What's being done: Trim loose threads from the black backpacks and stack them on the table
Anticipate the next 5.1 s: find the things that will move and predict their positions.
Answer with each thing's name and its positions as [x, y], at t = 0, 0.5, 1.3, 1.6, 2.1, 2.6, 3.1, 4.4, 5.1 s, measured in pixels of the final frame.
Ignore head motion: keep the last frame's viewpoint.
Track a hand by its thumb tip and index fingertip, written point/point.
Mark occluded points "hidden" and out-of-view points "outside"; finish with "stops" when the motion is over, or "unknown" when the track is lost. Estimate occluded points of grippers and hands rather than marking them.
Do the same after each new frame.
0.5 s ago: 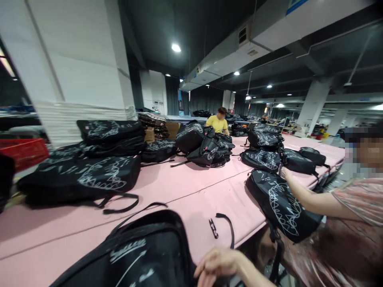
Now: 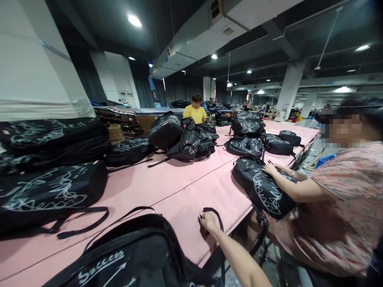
right hand: [200, 221]/[200, 222] outside outside outside outside outside [118, 266]/[107, 272] [140, 229]/[139, 223] [117, 242]/[122, 245]

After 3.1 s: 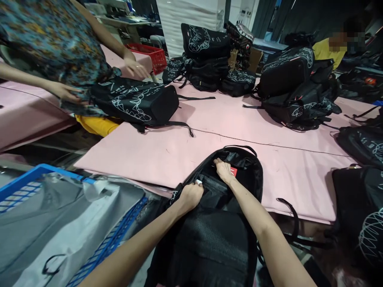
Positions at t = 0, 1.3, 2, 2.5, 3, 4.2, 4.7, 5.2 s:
black backpack with white scribble print: [212, 222] [223, 196] [225, 192] [224, 187] [224, 184] [224, 186] [223, 193] [222, 205]
left hand: [197, 190]/[200, 187] [221, 152]/[218, 153] [216, 150]/[216, 153] [214, 150]/[216, 151] [215, 150]/[216, 151] [215, 150]/[216, 152] [163, 147]/[154, 150] [208, 211]/[216, 207]
right hand: [219, 165]/[213, 162] [232, 153]/[232, 148] [220, 150]/[221, 154] unknown

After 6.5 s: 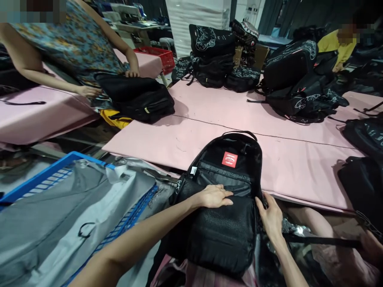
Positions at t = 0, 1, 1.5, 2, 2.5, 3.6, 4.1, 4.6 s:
black backpack with white scribble print: [223, 203] [220, 203] [220, 204] [220, 204] [220, 206] [220, 206] [213, 200] [223, 201]
small black thread snips: hidden hidden hidden hidden hidden hidden [277, 210] [280, 199]
left hand: [232, 203]/[234, 194] [203, 183]/[208, 175] [206, 185]/[209, 176] [205, 185]/[208, 177] [207, 185]/[208, 176] [208, 184]/[208, 176] [234, 253]/[241, 228] [266, 226]/[275, 223]
right hand: [258, 196]/[260, 189] [227, 173]/[228, 175] [227, 173]/[227, 175] [227, 173]/[228, 175] [227, 173]/[228, 175] [226, 172]/[227, 174] [270, 206]/[269, 201] [272, 196]/[268, 197]

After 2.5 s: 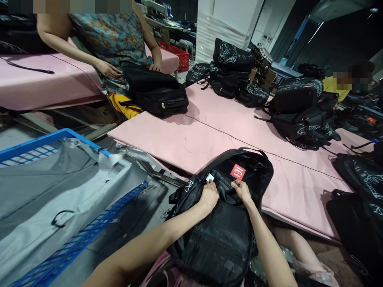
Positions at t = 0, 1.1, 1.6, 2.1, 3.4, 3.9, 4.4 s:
black backpack with white scribble print: [221, 215] [223, 216] [219, 208] [229, 211] [225, 210] stops
small black thread snips: hidden hidden [278, 228] [281, 218] [271, 222] [255, 238] [232, 262]
left hand: [212, 191]/[214, 183] [213, 191]/[214, 183] [239, 266]/[247, 241] [270, 243]/[278, 240] unknown
right hand: [232, 183]/[232, 186] [232, 182]/[232, 185] [272, 223]/[269, 218] [274, 213]/[269, 213] [269, 217]/[265, 217] [238, 262]/[232, 258] [225, 257]/[219, 257]

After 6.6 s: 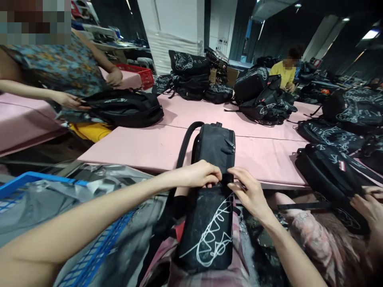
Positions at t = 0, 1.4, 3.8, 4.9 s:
black backpack with white scribble print: [211, 195] [208, 175] [185, 184] [195, 192]
small black thread snips: [235, 182] hidden hidden [227, 159]
left hand: [215, 174]/[218, 178] [180, 220]/[188, 221] unknown
right hand: [229, 189]/[225, 180] [209, 220]/[205, 223] [219, 185]/[209, 178] [218, 166]/[216, 169]

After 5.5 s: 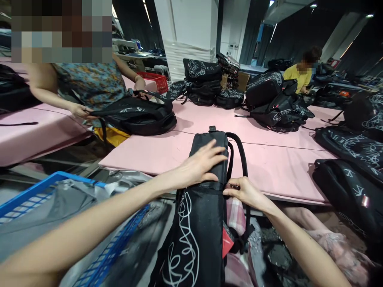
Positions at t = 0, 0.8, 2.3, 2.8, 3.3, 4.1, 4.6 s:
black backpack with white scribble print: [200, 211] [207, 211] [213, 206] [222, 195] [239, 153] [236, 154] [230, 154]
small black thread snips: [234, 187] [231, 195] [227, 207] [255, 232] [258, 185] [261, 125] [272, 134]
left hand: [214, 175]/[221, 159] [221, 181]/[235, 162] [211, 169]/[210, 157] [222, 154]/[208, 165] [230, 149]/[222, 157] [238, 125]/[241, 119] [236, 121]/[235, 124]
right hand: [222, 191]/[228, 195] [218, 203]/[219, 201] [229, 203]/[225, 200] [241, 222]/[239, 229] unknown

